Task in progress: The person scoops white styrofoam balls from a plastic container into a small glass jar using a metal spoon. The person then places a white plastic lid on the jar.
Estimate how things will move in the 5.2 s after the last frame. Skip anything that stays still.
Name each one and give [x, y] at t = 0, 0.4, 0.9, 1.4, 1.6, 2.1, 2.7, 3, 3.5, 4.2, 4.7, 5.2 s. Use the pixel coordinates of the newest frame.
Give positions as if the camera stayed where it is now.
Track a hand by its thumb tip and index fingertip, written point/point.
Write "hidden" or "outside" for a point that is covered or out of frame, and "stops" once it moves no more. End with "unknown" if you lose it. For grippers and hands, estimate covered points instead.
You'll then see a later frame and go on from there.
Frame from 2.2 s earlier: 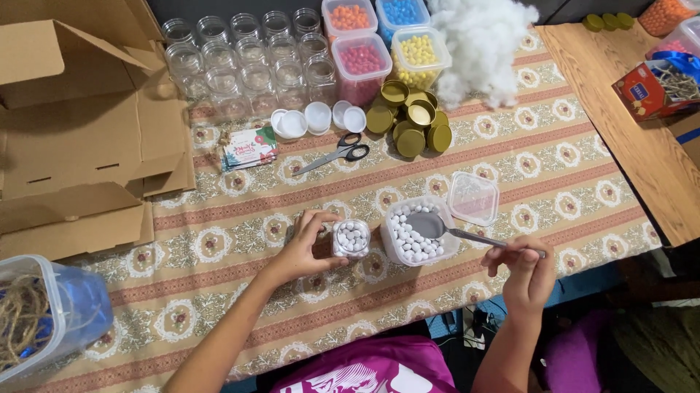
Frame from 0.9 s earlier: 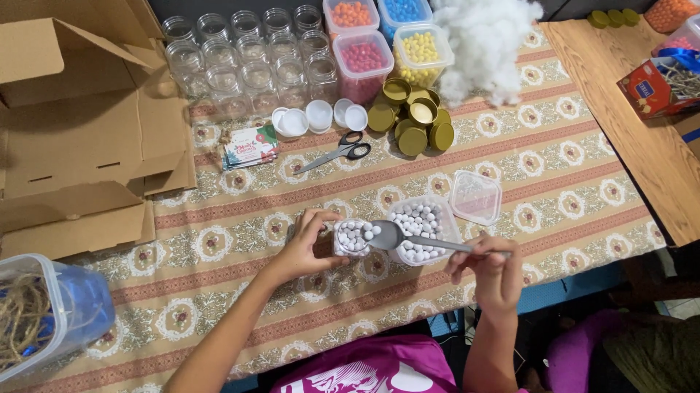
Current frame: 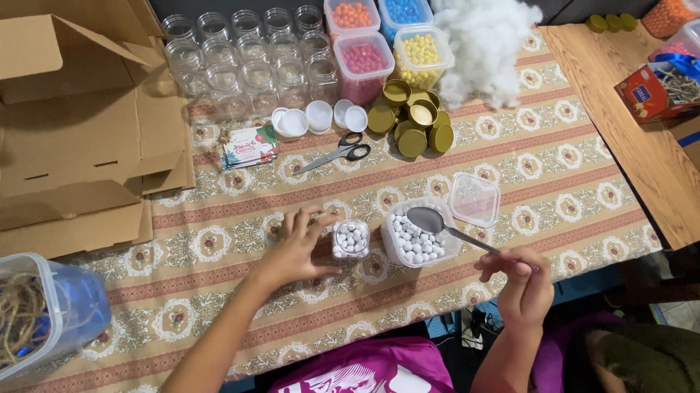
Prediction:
metal spoon: [459, 235] [456, 231] [459, 228] [425, 239] [415, 237] [459, 229] [455, 225] [465, 225] [413, 242] [456, 234] [448, 238] [462, 227]
right hand: [524, 269]/[506, 256] [523, 243]/[501, 237] [527, 239]/[506, 234] [492, 255]/[471, 246] [477, 271]/[457, 260] [520, 250]/[501, 240] [520, 233]/[499, 229] [535, 235]/[515, 230] [476, 270]/[457, 260] [519, 252]/[499, 244] [509, 258]/[488, 253] [535, 239]/[514, 234]

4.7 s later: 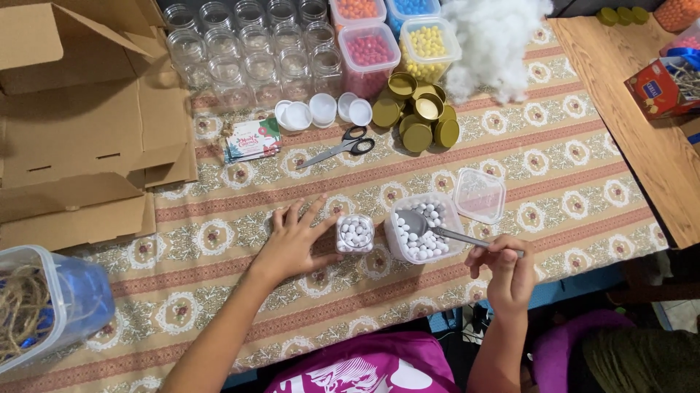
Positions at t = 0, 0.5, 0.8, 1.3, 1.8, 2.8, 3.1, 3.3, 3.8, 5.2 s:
metal spoon: [453, 235] [468, 224] [467, 224] [410, 240] [384, 256] [471, 222] [461, 224] [462, 225] [451, 231] [398, 246]
right hand: [515, 256]/[494, 250] [542, 237]/[520, 232] [545, 238]/[522, 233] [468, 281]/[449, 271] [428, 288]/[409, 286] [538, 241]/[519, 234] [528, 238]/[510, 232] [526, 241]/[508, 234] [510, 251]/[491, 243] [451, 280]/[436, 269]

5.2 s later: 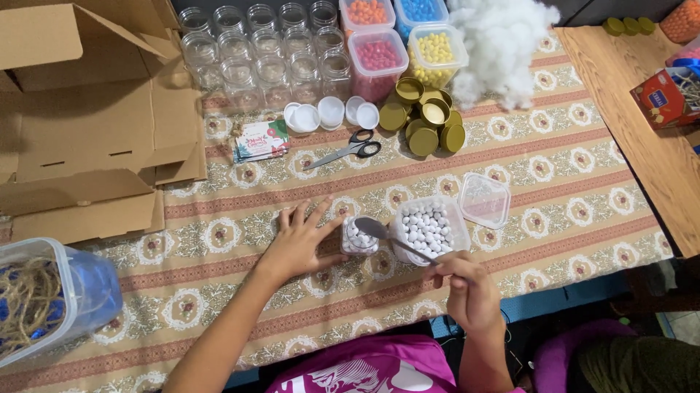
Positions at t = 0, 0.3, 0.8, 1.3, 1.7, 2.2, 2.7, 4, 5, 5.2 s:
metal spoon: [405, 247] [397, 256] [475, 234] [467, 226] [464, 226] [464, 230] [427, 240] [542, 224] [468, 234] [468, 234]
left hand: [348, 260]/[348, 213] [347, 260]/[347, 213] [349, 261]/[348, 214] [348, 264]/[347, 217] [349, 264]/[348, 217] [349, 265]/[347, 218] [350, 265]/[345, 219] [349, 262]/[347, 215] [280, 127]/[307, 126] [288, 127]/[305, 130]
right hand: [458, 281]/[442, 271] [448, 289]/[432, 282] [532, 263]/[515, 250] [533, 239]/[515, 234] [532, 241]/[514, 236] [545, 245]/[522, 238] [484, 269]/[466, 258] [617, 246]/[597, 241] [508, 267]/[505, 247] [515, 270]/[511, 250]

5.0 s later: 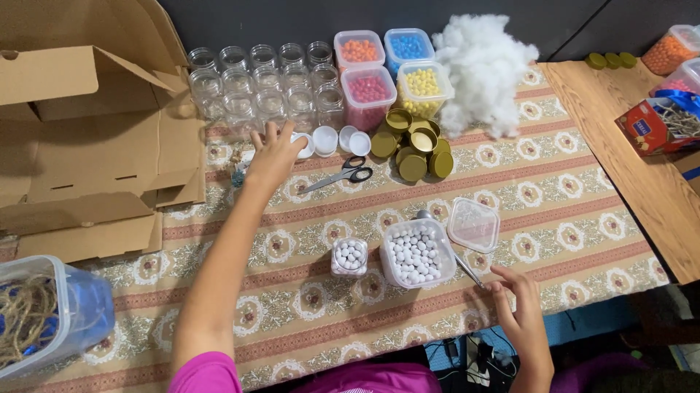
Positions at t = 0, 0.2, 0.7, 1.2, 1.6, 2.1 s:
white plastic lid: hidden hidden [293, 176] [347, 248] stops
white plastic lid: [302, 144] [303, 144] [318, 169] [304, 173] stops
left hand: [274, 153]/[300, 151] [282, 153]/[298, 155] [312, 186]/[311, 182] [338, 262]/[344, 258] [332, 268]/[338, 264] [304, 280]/[344, 255]
right hand: [496, 289]/[493, 269] [501, 292]/[498, 272] [482, 273]/[476, 254] [367, 265]/[366, 257] [368, 269]/[366, 261] [372, 274]/[353, 252]

